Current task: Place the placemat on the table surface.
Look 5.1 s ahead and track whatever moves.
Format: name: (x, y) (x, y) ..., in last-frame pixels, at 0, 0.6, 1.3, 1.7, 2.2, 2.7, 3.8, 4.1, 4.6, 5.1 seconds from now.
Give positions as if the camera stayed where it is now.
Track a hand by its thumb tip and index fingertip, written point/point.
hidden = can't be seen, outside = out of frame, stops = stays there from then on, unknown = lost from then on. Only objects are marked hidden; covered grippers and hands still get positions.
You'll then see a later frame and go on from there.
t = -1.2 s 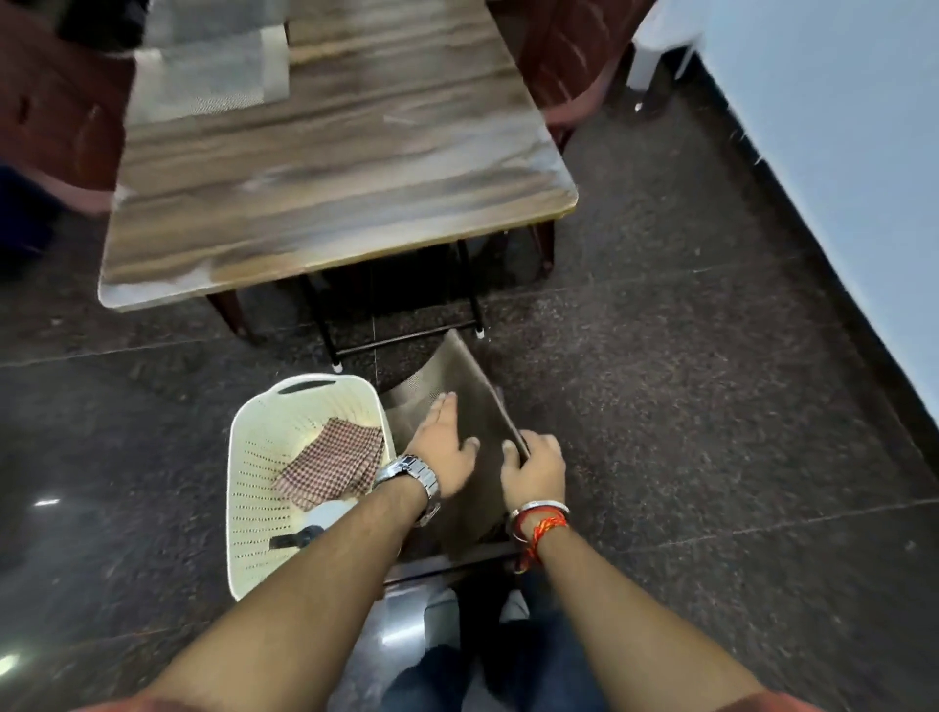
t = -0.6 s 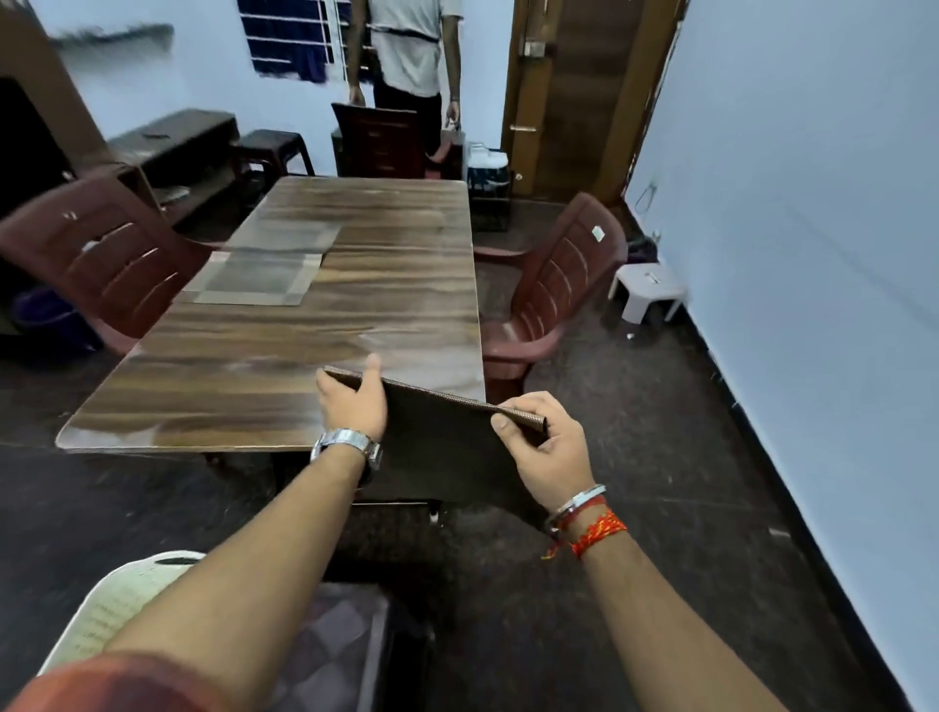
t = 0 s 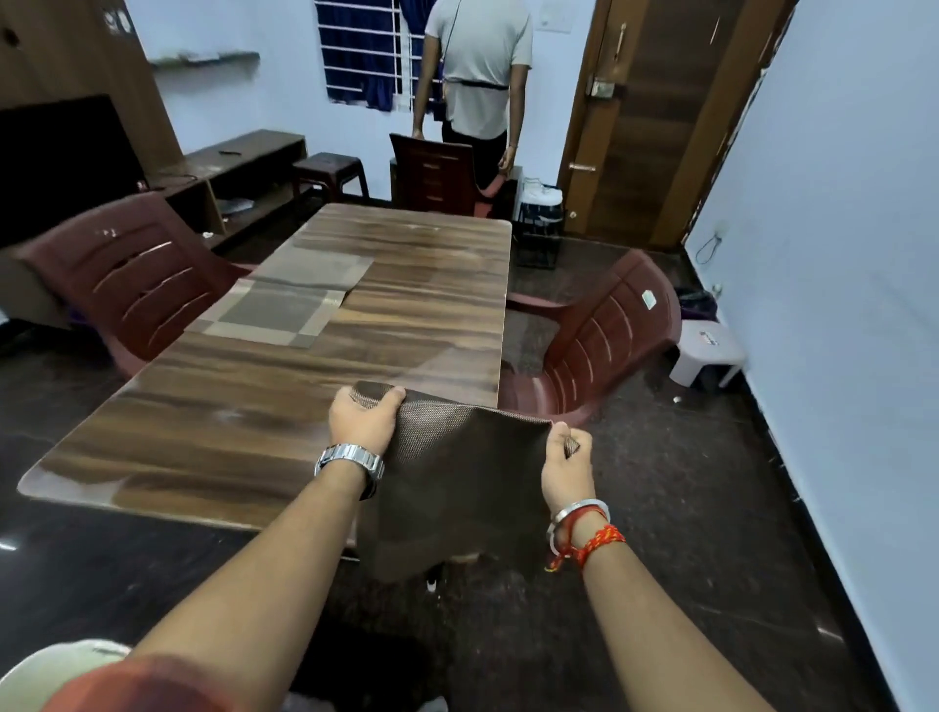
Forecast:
grey-brown woven placemat: (455, 482) (474, 385) (468, 319) (446, 336) (450, 317) (451, 313) (451, 310) (450, 310) (450, 312) (459, 300)
left hand: (402, 386)/(382, 399) (428, 315)/(408, 317) (427, 294)/(390, 286) (471, 314)/(431, 309) (472, 297)/(437, 290) (472, 293)/(438, 286) (471, 287)/(434, 285) (471, 288)/(434, 285) (471, 289)/(433, 286) (455, 284)/(428, 266)
right hand: (561, 422)/(556, 437) (530, 353)/(529, 349) (509, 309)/(510, 302) (473, 338)/(477, 322) (471, 316)/(479, 302) (471, 312)/(478, 298) (471, 311)/(479, 296) (470, 306)/(478, 298) (471, 312)/(480, 299) (472, 286)/(478, 276)

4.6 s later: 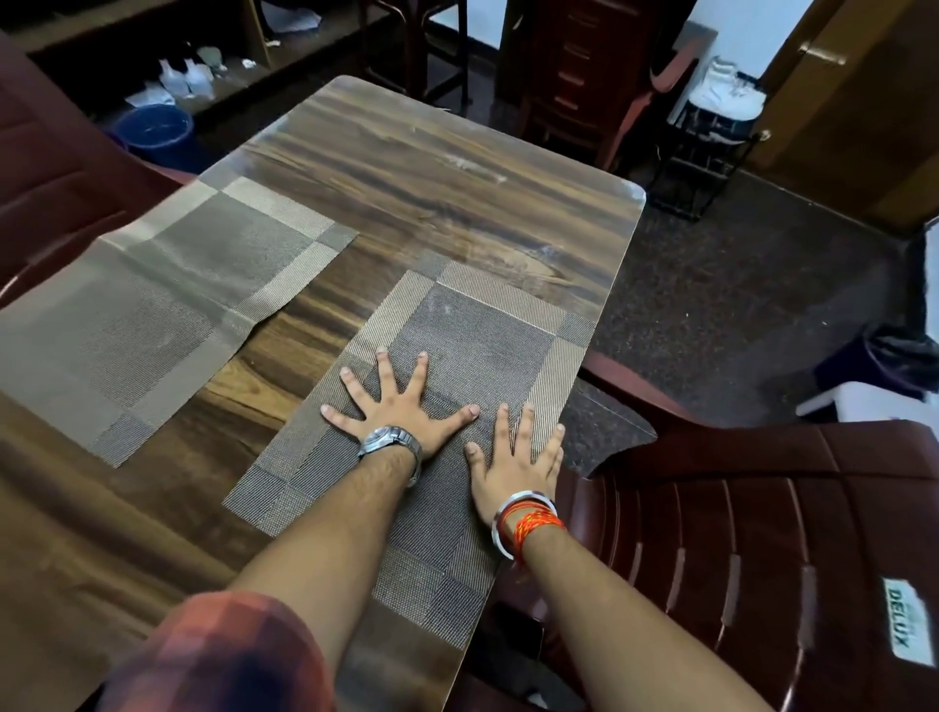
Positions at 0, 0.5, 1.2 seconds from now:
left hand: (484, 407)/(423, 353) (440, 411)/(395, 347) unknown
right hand: (473, 442)/(507, 404) (469, 439)/(505, 389) outside

